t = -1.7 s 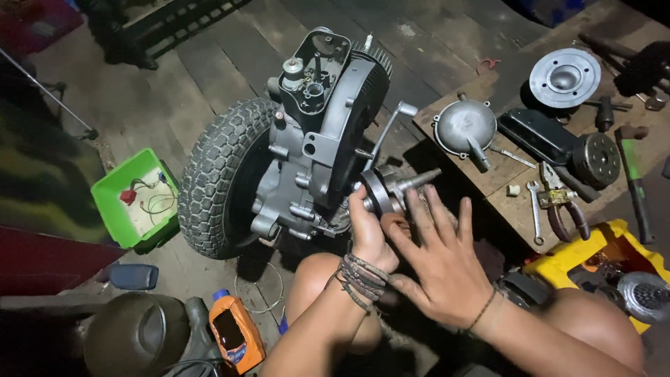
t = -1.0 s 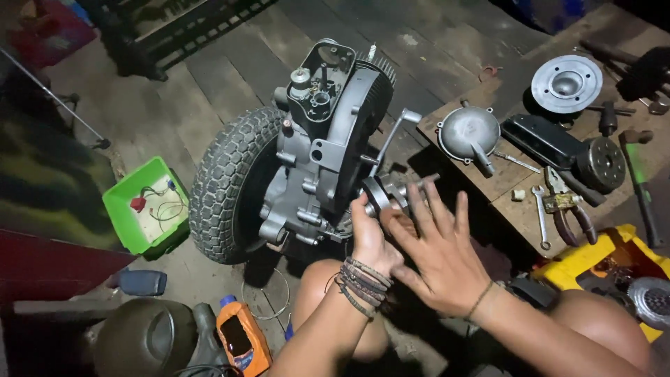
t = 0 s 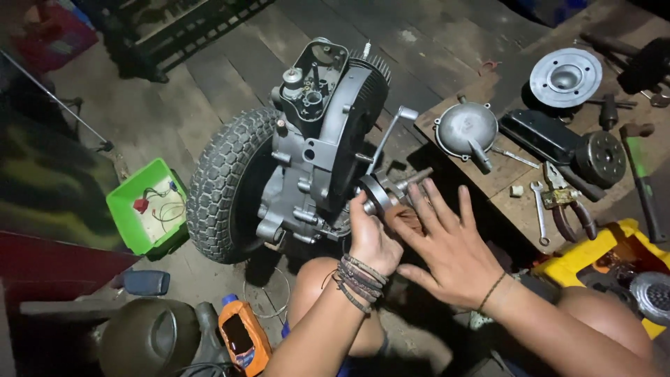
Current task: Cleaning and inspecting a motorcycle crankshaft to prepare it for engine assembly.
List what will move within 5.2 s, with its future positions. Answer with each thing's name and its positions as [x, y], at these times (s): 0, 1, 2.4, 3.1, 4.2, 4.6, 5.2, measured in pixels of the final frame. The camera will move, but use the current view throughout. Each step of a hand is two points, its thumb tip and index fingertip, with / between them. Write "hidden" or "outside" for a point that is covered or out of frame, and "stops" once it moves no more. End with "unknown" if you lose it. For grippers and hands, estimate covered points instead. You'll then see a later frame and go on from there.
steel crankshaft: [381, 194] [389, 203] [392, 204] [385, 194] [376, 194] [381, 198] [377, 193]
orange and green rag: [402, 221] [406, 243] [403, 231] [387, 208] [395, 221] [396, 228] [400, 232]
left hand: [361, 193]/[394, 195] [364, 202]/[381, 182] [373, 207]/[387, 194] [361, 199]/[381, 194] [351, 198]/[376, 194] [358, 200]/[382, 198] [351, 196]/[381, 195]
right hand: [396, 265]/[390, 208] [401, 288]/[402, 222] [396, 277]/[399, 209] [377, 238]/[379, 181] [390, 265]/[385, 209] [394, 270]/[388, 215] [397, 275]/[391, 225]

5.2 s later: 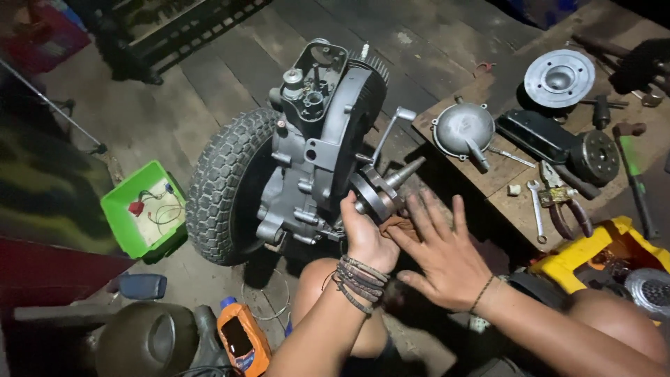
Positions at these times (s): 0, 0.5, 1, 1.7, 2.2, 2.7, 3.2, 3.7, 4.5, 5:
steel crankshaft: [376, 192] [378, 192] [395, 210] [392, 196] [400, 205] [407, 224] [404, 224] [406, 236] [387, 209] [379, 204]
orange and green rag: [399, 229] [403, 227] [399, 209] [402, 231] [413, 242] [435, 254] [439, 247] [427, 256] [409, 269] [423, 251]
left hand: [349, 194]/[380, 193] [350, 193]/[379, 189] [371, 196]/[391, 201] [375, 206]/[383, 176] [386, 219]/[388, 179] [405, 235]/[377, 169] [415, 246]/[376, 177] [419, 248]/[379, 182] [385, 216]/[335, 160] [371, 199]/[336, 153]
right hand: [397, 272]/[390, 223] [398, 267]/[391, 215] [386, 237]/[383, 181] [398, 255]/[397, 195] [412, 279]/[410, 213] [434, 275]/[417, 218] [426, 269]/[413, 214] [411, 255]/[392, 212] [413, 246]/[405, 193] [457, 194]/[452, 169]

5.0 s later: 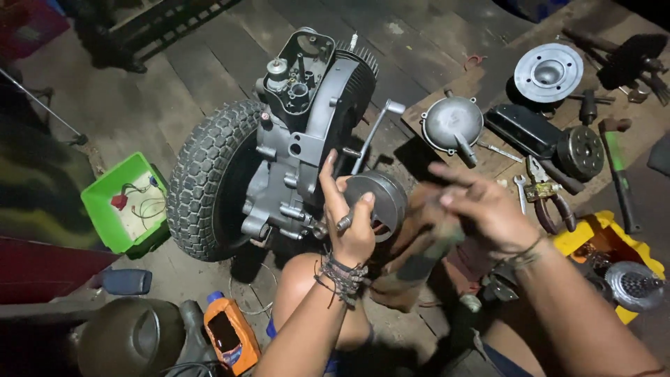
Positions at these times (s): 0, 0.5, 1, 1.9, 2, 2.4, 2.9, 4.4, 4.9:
steel crankshaft: [375, 204] [373, 210] [382, 212] [391, 205] [388, 198] [390, 201] [384, 200] [396, 232] [410, 258]
orange and green rag: [419, 251] [419, 248] [420, 257] [401, 296] [406, 266] [403, 283] [407, 270] [427, 255] [432, 235]
left hand: [366, 199]/[330, 151] [365, 203]/[335, 156] [362, 201]/[346, 157] [363, 196]/[382, 199] [361, 195]/[378, 201] [367, 193]/[387, 199] [360, 194]/[387, 204] [406, 257]/[359, 186] [419, 268]/[396, 176]
right hand: [454, 194]/[449, 169] [459, 193]/[447, 197] [436, 221]/[427, 217] [386, 214]/[381, 205] [390, 227]/[383, 221] [396, 221]/[385, 214] [390, 231]/[383, 218] [416, 279]/[413, 242] [441, 250]/[422, 218]

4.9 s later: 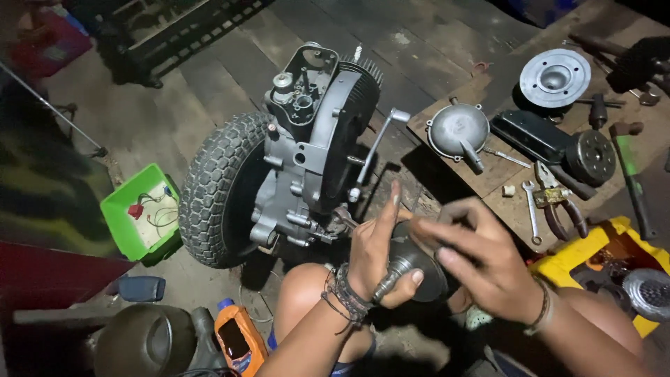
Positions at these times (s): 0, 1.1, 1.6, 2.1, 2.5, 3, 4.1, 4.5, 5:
steel crankshaft: [412, 264] [396, 245] [401, 231] [403, 230] [401, 227] [393, 233] [408, 251] [381, 216] [389, 210]
orange and green rag: [434, 241] [430, 245] hidden hidden hidden [443, 260] [422, 301] [412, 290] [414, 248]
left hand: [421, 275]/[397, 184] [402, 255]/[356, 172] [412, 254]/[370, 188] [418, 245]/[374, 176] [411, 244]/[372, 171] [409, 253]/[371, 200] [414, 261]/[384, 194] [363, 215]/[355, 165] [361, 202]/[381, 202]
right hand: [444, 256]/[424, 225] [451, 275]/[417, 233] [442, 275]/[409, 228] [429, 255]/[401, 221] [432, 263]/[398, 218] [470, 286]/[411, 230] [452, 277]/[403, 222] [434, 281]/[402, 225] [423, 285]/[386, 241]

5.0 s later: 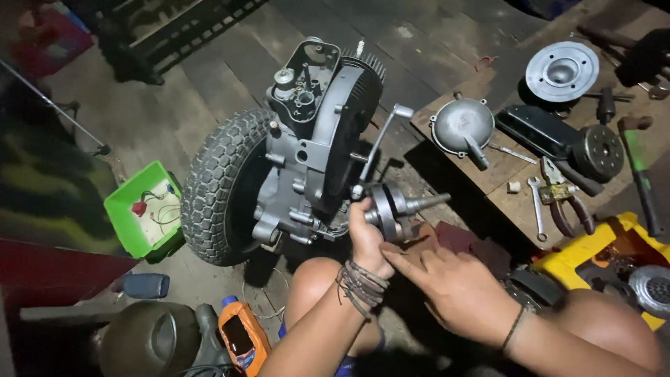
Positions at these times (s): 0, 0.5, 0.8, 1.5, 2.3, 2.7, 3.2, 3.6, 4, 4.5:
steel crankshaft: [390, 210] [376, 210] [372, 209] [396, 227] [399, 231] [399, 217] [402, 208] [398, 203] [400, 206] [403, 209]
orange and green rag: [417, 248] [403, 285] [423, 274] [417, 286] [431, 269] [435, 258] [413, 201] [409, 272] [407, 265] [413, 266]
left hand: [362, 202]/[382, 203] [351, 197]/[367, 202] [345, 199]/[370, 192] [373, 212]/[407, 187] [377, 218]/[408, 178] [349, 191]/[390, 180] [368, 197]/[391, 177] [352, 201]/[379, 174] [365, 203]/[378, 175] [380, 202]/[381, 174]
right hand: [426, 286]/[388, 242] [419, 261]/[384, 207] [463, 294]/[409, 262] [419, 250]/[399, 230] [456, 204]/[434, 195] [472, 205]/[454, 178] [413, 219]/[406, 201] [423, 263]/[402, 230] [417, 253]/[403, 215] [434, 247]/[411, 215]

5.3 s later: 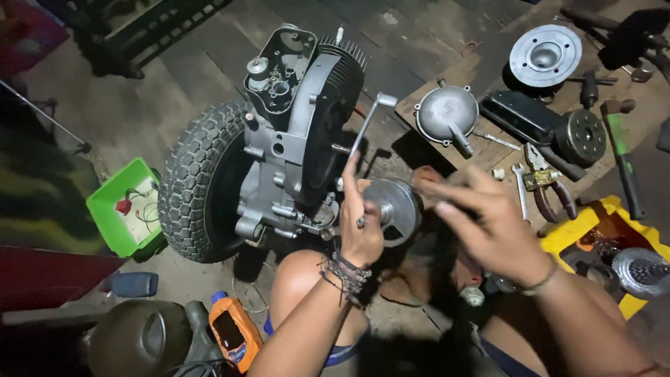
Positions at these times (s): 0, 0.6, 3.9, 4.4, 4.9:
steel crankshaft: [389, 212] [375, 228] [358, 215] [374, 216] [388, 215]
orange and green rag: [422, 257] [414, 278] [400, 282] stops
left hand: [368, 207]/[351, 155] [318, 257]/[330, 159] [307, 193]/[352, 204] [318, 196]/[341, 193] [335, 194]/[381, 192]
right hand: [437, 212]/[420, 190] [419, 222]/[399, 209] unknown

